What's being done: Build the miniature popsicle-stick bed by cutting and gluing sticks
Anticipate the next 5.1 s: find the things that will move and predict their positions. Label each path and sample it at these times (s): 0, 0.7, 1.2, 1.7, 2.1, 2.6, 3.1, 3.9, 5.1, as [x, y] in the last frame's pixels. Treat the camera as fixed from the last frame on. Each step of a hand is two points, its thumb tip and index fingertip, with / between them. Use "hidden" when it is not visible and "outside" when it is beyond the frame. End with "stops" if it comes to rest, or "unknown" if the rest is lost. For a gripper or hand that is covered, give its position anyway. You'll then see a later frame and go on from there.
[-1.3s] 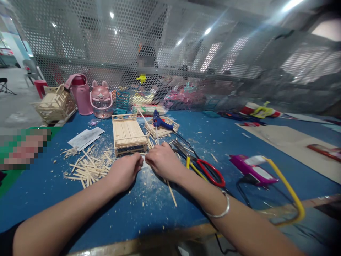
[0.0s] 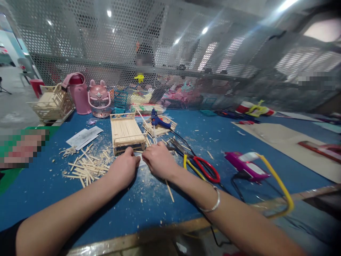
left hand: [139, 161]/[137, 166] [137, 160]/[137, 167] [137, 160]/[136, 167] [136, 161]/[136, 167] [137, 160]/[136, 167] [138, 161]/[136, 167] [137, 160]/[137, 166] [140, 158]/[142, 160] [139, 162]/[138, 161]

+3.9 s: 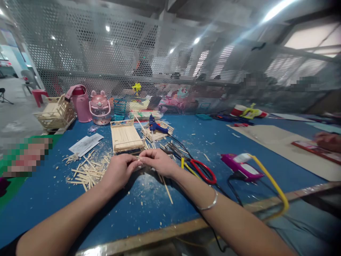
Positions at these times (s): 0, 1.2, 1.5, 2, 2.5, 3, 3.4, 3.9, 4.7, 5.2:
left hand: [139, 162]/[141, 164] [138, 166]/[138, 165] [138, 167]/[137, 168] [138, 168]/[138, 170] [138, 168]/[139, 169] [138, 168]/[138, 169] [138, 168]/[137, 169] [138, 168]/[137, 170] [138, 168]/[137, 169] [139, 167]/[138, 167]

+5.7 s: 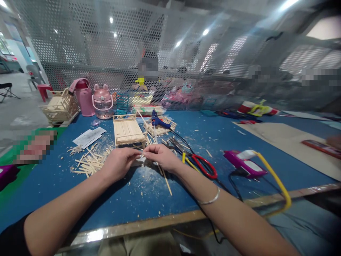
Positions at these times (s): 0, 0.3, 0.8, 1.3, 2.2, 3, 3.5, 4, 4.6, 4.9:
left hand: [138, 157]/[142, 156] [140, 155]/[142, 156] [139, 154]/[142, 157] [138, 162]/[139, 160] [138, 161]/[139, 161] [137, 157]/[141, 157] [140, 160]/[138, 163] stops
right hand: [142, 155]/[143, 157] [142, 153]/[142, 156] [145, 150]/[142, 153] [144, 156]/[146, 157] [147, 155]/[148, 159] [148, 149]/[147, 152] [144, 156]/[144, 158] stops

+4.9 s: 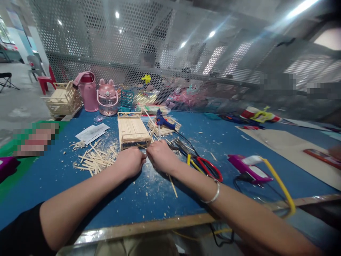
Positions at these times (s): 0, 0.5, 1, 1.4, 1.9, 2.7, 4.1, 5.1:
left hand: [144, 160]/[144, 162] [145, 160]/[144, 162] [144, 160]/[145, 162] [144, 160]/[143, 161] [144, 161]/[142, 164] [144, 161]/[142, 164] [148, 157]/[148, 152] [148, 154]/[150, 156]
right hand: [150, 156]/[151, 160] [152, 157]/[151, 161] [150, 158]/[151, 161] [150, 157]/[151, 161] [151, 156]/[151, 161] [151, 157]/[150, 161] [166, 136]/[166, 139] [154, 150]/[151, 153]

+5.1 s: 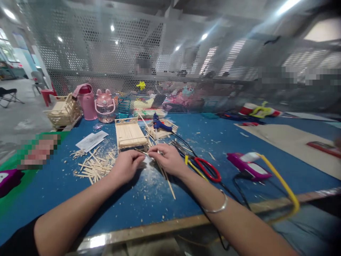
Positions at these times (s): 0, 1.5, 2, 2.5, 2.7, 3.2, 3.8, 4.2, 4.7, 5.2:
small wooden stick piece: [147, 154] [144, 158] [146, 161] [143, 158] [144, 159] [145, 155] [148, 154] [146, 156] [144, 159] [146, 161]
left hand: [144, 157]/[147, 160] [141, 165]/[141, 167] [141, 164]/[141, 168] [142, 164]/[141, 166] [142, 164]/[141, 167] [144, 160]/[144, 161] [143, 158]/[146, 161] [145, 158]/[147, 163] [143, 164]/[142, 166] [143, 164]/[141, 167]
right hand: [149, 153]/[147, 156] [146, 161]/[147, 164] [147, 163]/[148, 165] [145, 160]/[146, 163] [146, 160]/[146, 164] [145, 156]/[145, 160] [150, 149]/[147, 155] [147, 155]/[145, 157] [145, 158]/[146, 160] [147, 159]/[149, 162]

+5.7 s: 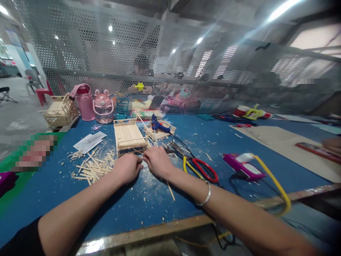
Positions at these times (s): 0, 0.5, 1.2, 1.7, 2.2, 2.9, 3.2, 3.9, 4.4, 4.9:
left hand: [142, 166]/[140, 168] [142, 166]/[140, 168] [145, 162]/[145, 159] [145, 160]/[151, 155] [146, 159]/[150, 157] [143, 166]/[142, 170] [142, 166]/[141, 169] stops

